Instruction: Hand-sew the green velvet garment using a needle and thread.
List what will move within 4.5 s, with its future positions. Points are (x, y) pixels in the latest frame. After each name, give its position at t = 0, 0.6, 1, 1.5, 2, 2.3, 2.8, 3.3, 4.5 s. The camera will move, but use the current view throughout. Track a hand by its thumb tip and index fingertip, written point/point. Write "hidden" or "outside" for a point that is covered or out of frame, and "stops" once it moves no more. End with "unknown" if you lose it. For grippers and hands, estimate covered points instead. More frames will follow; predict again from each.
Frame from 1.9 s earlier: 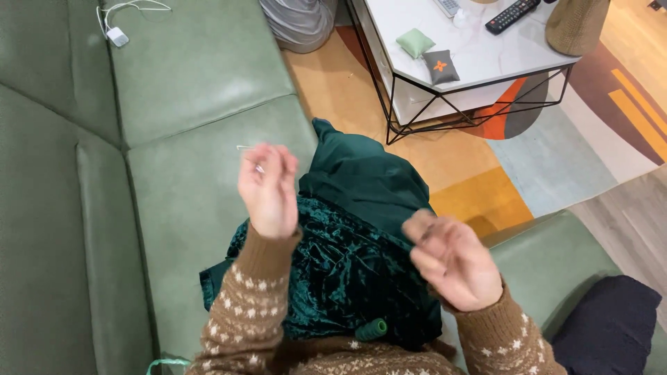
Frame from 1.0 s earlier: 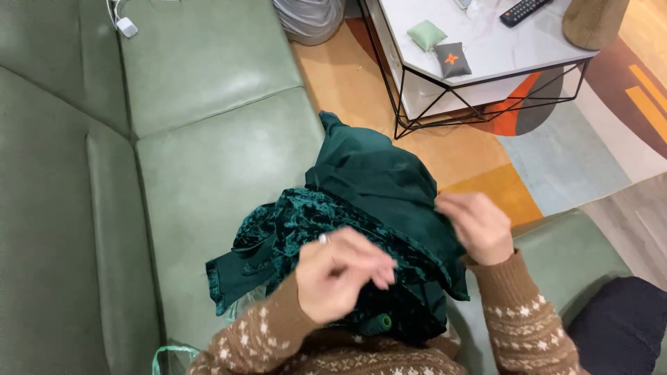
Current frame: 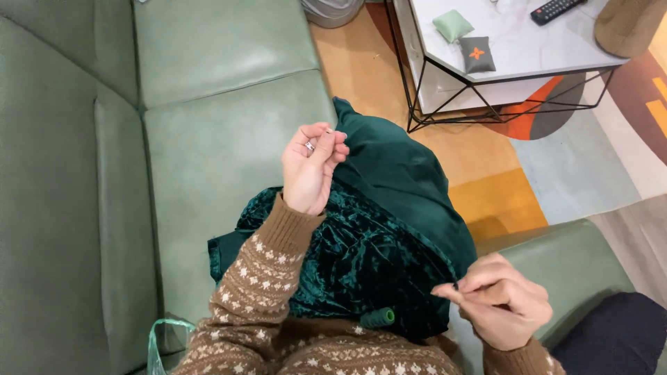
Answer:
green velvet garment: (363, 227) (363, 227) (362, 228) (361, 231) (383, 231) (405, 233) (364, 235) (353, 209) (336, 194)
sewing needle with thread: (331, 130) (437, 276) hidden hidden hidden hidden hidden hidden (336, 230)
left hand: (330, 133)/(328, 129) (436, 286)/(441, 282) (359, 198)/(369, 189) (395, 213)/(403, 209) (382, 136)/(406, 137) (387, 109)/(416, 110) (312, 185)/(332, 171) (338, 216)/(313, 180) (333, 235)/(326, 215)
right hand: (432, 294)/(471, 307) (446, 281)/(445, 282) (581, 282)/(586, 292) (418, 238)/(415, 242) (577, 248)/(582, 260) (653, 255)/(652, 258) (471, 327)/(464, 335) (383, 232)/(376, 232) (356, 240)/(343, 227)

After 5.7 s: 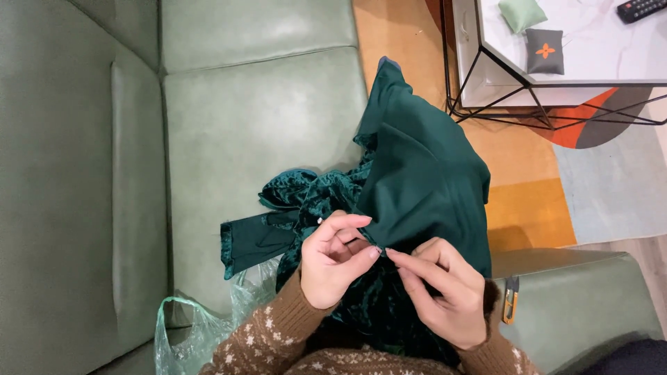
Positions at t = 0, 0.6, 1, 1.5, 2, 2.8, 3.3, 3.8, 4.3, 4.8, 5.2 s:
left hand: (377, 251)/(369, 222) (376, 254)/(370, 219) (374, 253)/(368, 225) (377, 258)/(371, 224) (380, 259)/(371, 221) (368, 246)/(367, 226) (370, 252)/(365, 225) (372, 256)/(368, 226) (364, 249)/(359, 227) stops

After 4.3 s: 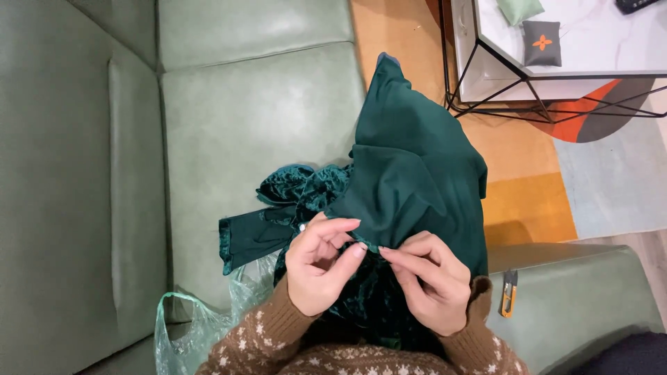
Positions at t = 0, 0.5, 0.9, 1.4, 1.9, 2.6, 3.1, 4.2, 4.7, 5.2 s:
green velvet garment: (388, 204) (388, 204) (390, 204) (391, 204) (391, 204) (388, 206) (389, 206) (387, 214) (392, 219) (391, 222)
sewing needle with thread: (375, 248) (373, 248) (374, 250) (374, 251) (372, 254) (374, 256) (378, 262) (438, 230) (622, 160) outside
left hand: (363, 246)/(356, 224) (359, 242)/(357, 215) (361, 244)/(358, 217) (361, 245)/(358, 216) (362, 248)/(361, 220) (364, 251)/(364, 226) (369, 253)/(362, 217) (415, 252)/(424, 216) (400, 257)/(410, 213) (402, 255)/(410, 239)
right hand: (394, 258)/(384, 249) (396, 258)/(381, 249) (393, 260)/(382, 252) (399, 263)/(383, 253) (391, 265)/(380, 256) (380, 271)/(380, 259) (390, 269)/(385, 263) (447, 225)/(449, 228) (616, 149)/(609, 160) outside

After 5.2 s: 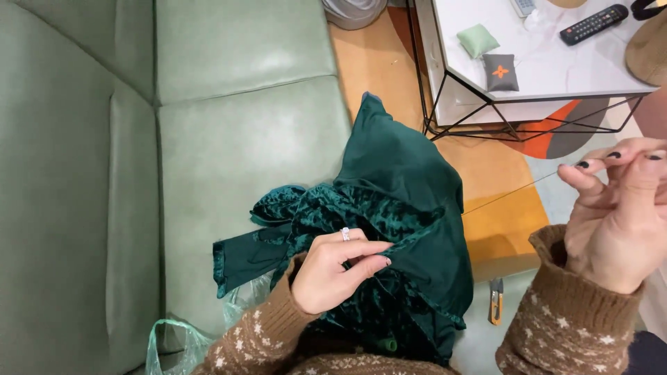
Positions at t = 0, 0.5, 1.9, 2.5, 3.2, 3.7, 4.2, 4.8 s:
sewing needle with thread: (641, 156) (646, 173) (377, 267) (384, 271) (373, 258) (372, 263) (371, 269) (368, 273)
left hand: (385, 259)/(391, 245) (386, 251)/(377, 252) (371, 260)/(360, 229) (357, 254)/(353, 235) (360, 260)/(355, 241) (362, 265)/(358, 242) (363, 270)/(358, 244) (363, 271)/(358, 247)
right hand: (649, 156)/(624, 158) (661, 171)/(624, 178) (375, 277)/(379, 269) (394, 274)/(390, 274) (387, 272)/(378, 258) (390, 272)/(378, 263) (384, 276)/(378, 270) (373, 285)/(375, 275)

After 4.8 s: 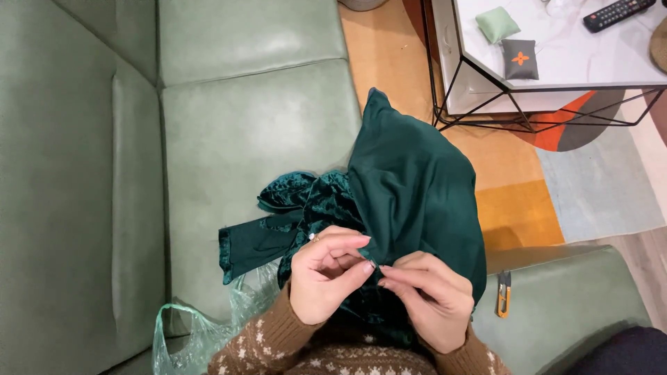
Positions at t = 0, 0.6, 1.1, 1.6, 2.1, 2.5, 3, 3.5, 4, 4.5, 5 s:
green velvet garment: (384, 217) (384, 216) (386, 215) (386, 215) (381, 214) (380, 220) (386, 226) (386, 225) (374, 225) (355, 228) (377, 233)
sewing needle with thread: (377, 268) (379, 269) (376, 262) (374, 257) (393, 257) (409, 207) (492, 111) (542, 78) hidden hidden hidden
left hand: (371, 265)/(367, 240) (374, 267)/(371, 244) (364, 255)/(361, 233) (361, 257)/(340, 216) (373, 251)/(348, 204) (410, 257)/(380, 201) (398, 253)/(369, 190) (399, 255)/(376, 194) (320, 201)/(309, 180) (33, 238)/(30, 200) (408, 223)/(415, 191)
right hand: (381, 279)/(384, 270) (377, 278)/(385, 270) (386, 270)/(385, 262) (387, 267)/(380, 259) (392, 255)/(407, 249) (409, 211)/(424, 219) (498, 102)/(496, 119) (537, 76)/(550, 75) (394, 244)/(433, 180) (522, 318)/(510, 299) (481, 237)/(462, 251)

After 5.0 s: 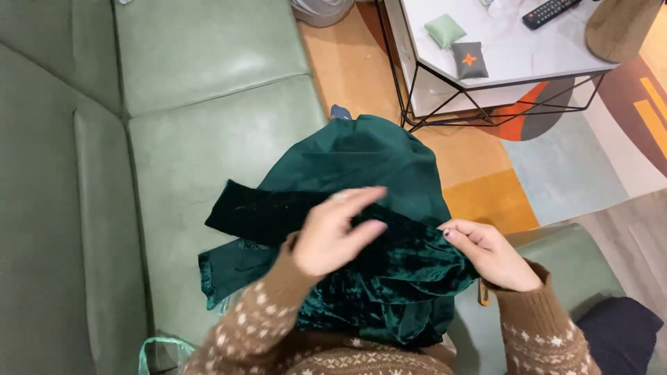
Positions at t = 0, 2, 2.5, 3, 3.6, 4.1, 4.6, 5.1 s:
green velvet garment: (354, 237) (352, 230) (359, 234) (386, 225) (374, 224) (387, 237) stops
sewing needle with thread: hidden hidden hidden hidden (411, 276) (495, 223) (532, 189) (506, 109)
left hand: (378, 224)/(380, 192) (440, 257)/(427, 243) (393, 223)/(381, 209) (350, 166)/(353, 143) (286, 113)/(295, 91) (468, 254)/(467, 223) (519, 200)/(525, 193) (511, 110)/(512, 113)
right hand: (451, 229)/(435, 244) (523, 240)/(509, 246) unknown

